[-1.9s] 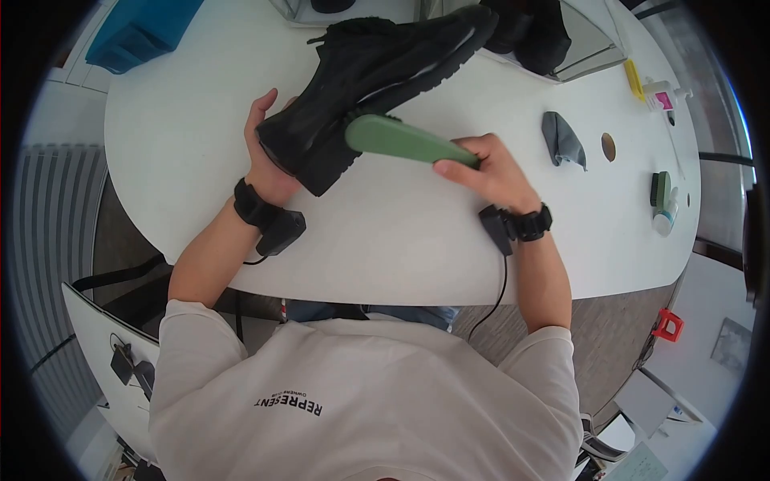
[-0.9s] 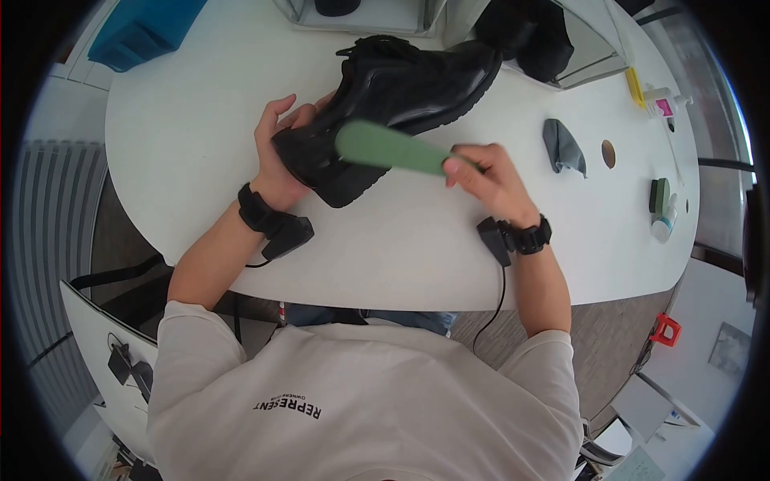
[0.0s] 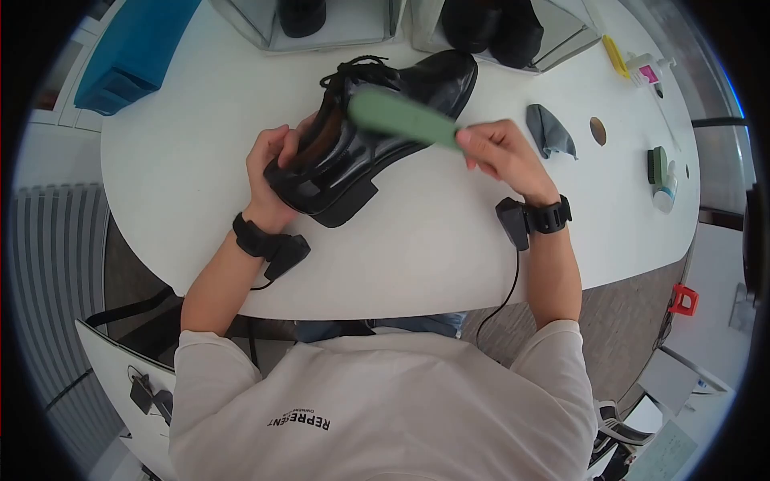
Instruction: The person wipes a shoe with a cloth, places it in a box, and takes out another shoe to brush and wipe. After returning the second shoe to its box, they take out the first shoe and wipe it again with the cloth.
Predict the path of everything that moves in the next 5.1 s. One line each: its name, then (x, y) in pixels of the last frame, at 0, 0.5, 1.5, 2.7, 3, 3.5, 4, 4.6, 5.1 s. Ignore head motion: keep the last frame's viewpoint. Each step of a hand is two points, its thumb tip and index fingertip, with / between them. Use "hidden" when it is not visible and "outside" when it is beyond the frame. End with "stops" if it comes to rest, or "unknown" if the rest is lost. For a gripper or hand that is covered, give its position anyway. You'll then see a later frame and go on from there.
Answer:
black leather shoe: (367, 135) (371, 122) (379, 120) (366, 122) (372, 121) (371, 124) (352, 118) (366, 127) (372, 127)
green long-handled shoe brush: (415, 121) (422, 136) (449, 154) (474, 89) (472, 107) (477, 134) (474, 109) (475, 95) (504, 100)
right hand: (458, 130)/(475, 169) (465, 150)/(475, 170) (494, 137)/(480, 139) (519, 110)/(505, 117) (519, 113)/(507, 124) (527, 116)/(516, 131) (529, 109)/(513, 112) (525, 104)/(510, 111) (544, 104)/(534, 116)

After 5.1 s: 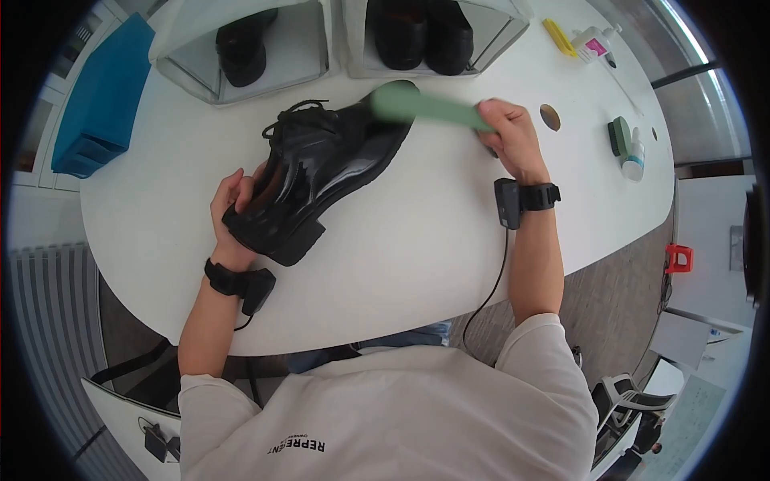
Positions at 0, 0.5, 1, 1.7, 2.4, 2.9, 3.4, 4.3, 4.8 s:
black leather shoe: (318, 164) (319, 164) (311, 162) (311, 165) (306, 158) (315, 167) (336, 183) (340, 193) (342, 195)
green long-handled shoe brush: (440, 111) (433, 154) (439, 107) (453, 84) (459, 84) (446, 101) (433, 129) (457, 130) (464, 106)
left hand: (240, 168)/(235, 212) (241, 166)/(236, 207) (240, 168)/(233, 202) (239, 168)/(234, 205) (234, 173)/(244, 177) (241, 166)/(234, 209) (245, 180)/(240, 225) (254, 187)/(251, 234) (250, 182)/(245, 228)
right hand: (480, 105)/(473, 119) (471, 121)/(467, 136) (483, 106)/(478, 123) (489, 96)/(490, 122) (493, 97)/(496, 125) (485, 101)/(486, 126) (473, 119)/(472, 142) (493, 116)/(481, 128) (503, 107)/(487, 104)

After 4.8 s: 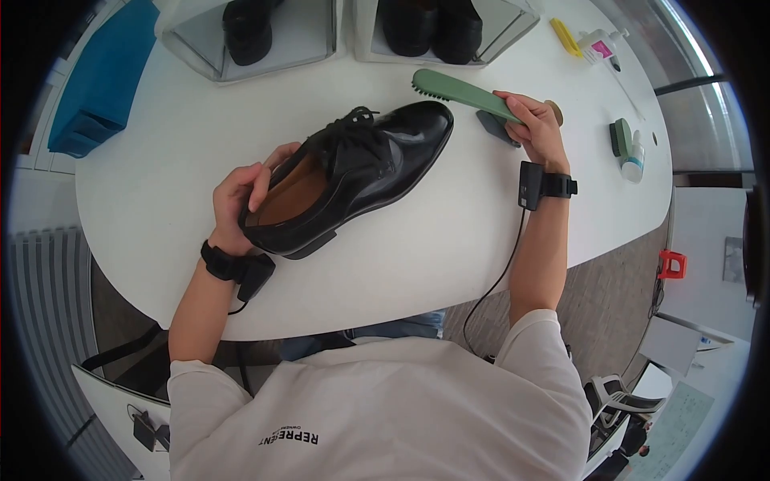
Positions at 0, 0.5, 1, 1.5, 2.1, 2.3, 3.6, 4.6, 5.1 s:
black leather shoe: (345, 176) (340, 174) (335, 167) (335, 168) (340, 174) (334, 170) (333, 169) (321, 164) (321, 164)
green long-handled shoe brush: (470, 95) (462, 117) (474, 112) (447, 116) (461, 108) (437, 113) (459, 96) (474, 122) (477, 108)
left hand: (251, 158)/(243, 206) (250, 154)/(240, 200) (249, 152)/(237, 197) (251, 150)/(239, 198) (252, 153)/(239, 201) (251, 152)/(234, 201) (248, 148)/(236, 196) (246, 147)/(235, 188) (242, 142)/(235, 190)
right hand: (509, 99)/(493, 95) (499, 106)/(483, 107) (511, 106)/(493, 109) (492, 105)/(477, 107) (501, 104)/(486, 106) (480, 107)/(464, 108) (503, 99)/(487, 102) (509, 111)/(492, 115) (513, 104)/(495, 108)

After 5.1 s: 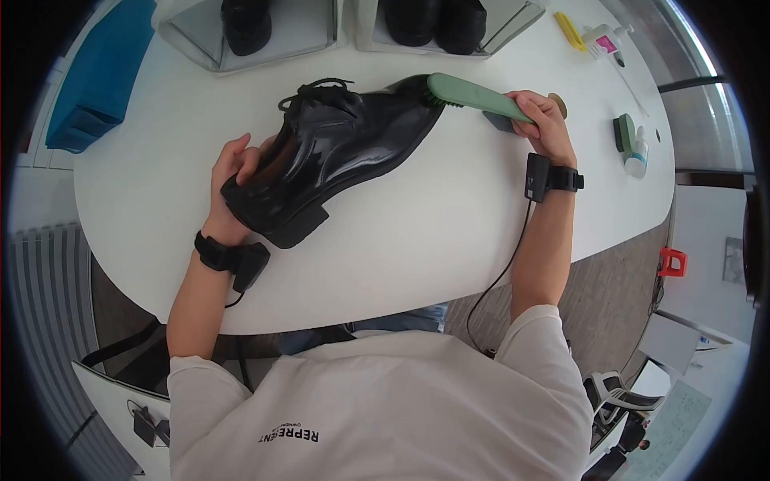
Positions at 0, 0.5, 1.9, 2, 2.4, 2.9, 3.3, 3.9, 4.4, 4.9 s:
black leather shoe: (325, 153) (342, 151) (326, 122) (312, 129) (335, 145) (333, 154) (339, 127) (346, 134) (345, 139) (344, 148)
green long-handled shoe brush: (482, 99) (481, 94) (460, 73) (455, 74) (457, 68) (449, 67) (454, 59) (454, 58) (444, 64) (442, 66)
left hand: (245, 131)/(237, 178) (225, 126)/(245, 178) (279, 159)/(262, 156) (267, 149)/(256, 162) (285, 161)/(285, 163) (264, 147)/(290, 143) (272, 140)/(311, 137) (285, 139)/(329, 155) (287, 142)/(329, 158) (284, 148)/(325, 162)
right hand: (519, 95)/(501, 99) (518, 95)/(501, 98) (504, 84)/(482, 82) (498, 84)/(476, 82) (495, 81)/(477, 81) (488, 82)/(472, 87) (481, 80)/(456, 84) (489, 76)/(484, 90) (478, 84)/(466, 98) (476, 84)/(461, 102)

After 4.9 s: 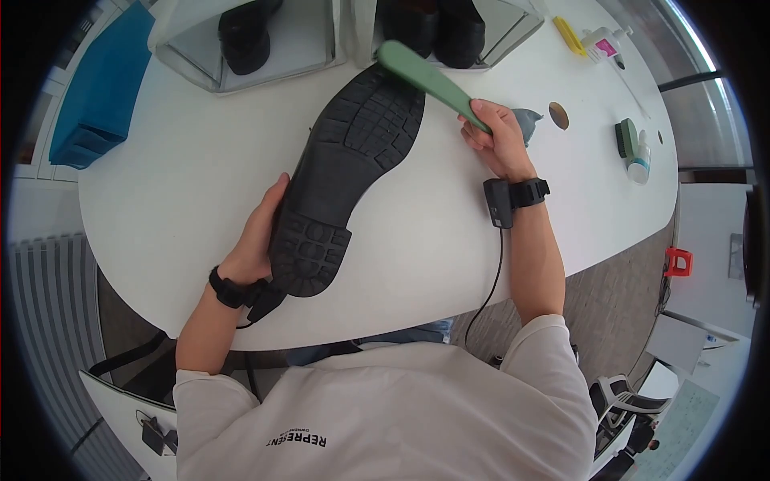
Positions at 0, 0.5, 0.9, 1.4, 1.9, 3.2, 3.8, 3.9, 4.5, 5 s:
black leather shoe: (340, 172) (318, 154) (323, 156) (332, 161) (333, 161) (334, 168) (340, 173) stops
green long-handled shoe brush: (437, 83) (449, 72) (449, 70) (446, 72) (445, 71) (442, 85) (422, 81) (416, 115) (396, 118) (409, 122)
left hand: (281, 174)/(322, 186) (265, 179)/(292, 167) (278, 196)/(293, 163) (287, 202)/(295, 169) (277, 186)/(307, 173) (275, 174)/(316, 177) (277, 173)/(319, 180) (282, 175)/(322, 183) (279, 173)/(323, 182) (284, 190)/(322, 182)
right hand: (473, 101)/(458, 120) (484, 93)/(469, 106) (485, 93)/(466, 93) (483, 95)/(461, 90) (486, 92)/(465, 87) (487, 99)/(468, 95) (468, 102)/(447, 95) (470, 109)/(450, 103) (456, 113)/(433, 110) (468, 106)/(445, 107)

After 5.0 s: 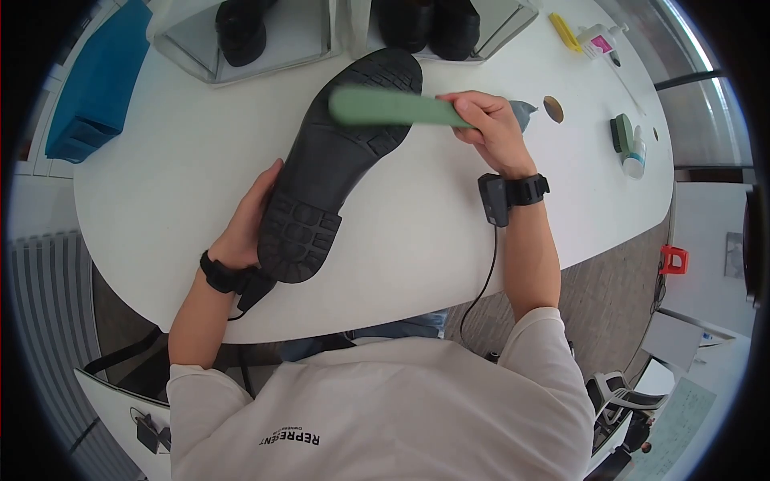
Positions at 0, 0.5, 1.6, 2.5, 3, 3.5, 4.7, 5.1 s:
green long-handled shoe brush: (404, 109) (415, 104) (386, 111) (400, 86) (406, 114) (411, 95) (413, 101) (418, 71)
left hand: (279, 173)/(317, 168) (271, 161)/(309, 164) (270, 160)/(303, 162) (282, 172)/(319, 166) (277, 158)/(317, 164) (277, 160)/(316, 165) (281, 199)/(285, 155) (275, 175)/(312, 168)
right hand: (464, 93)/(441, 95) (470, 91)/(448, 90) (449, 100)/(427, 99) (457, 92)/(437, 93) (459, 95)/(438, 98) (461, 96)/(439, 98) (467, 93)/(444, 95) (471, 88)/(447, 88)

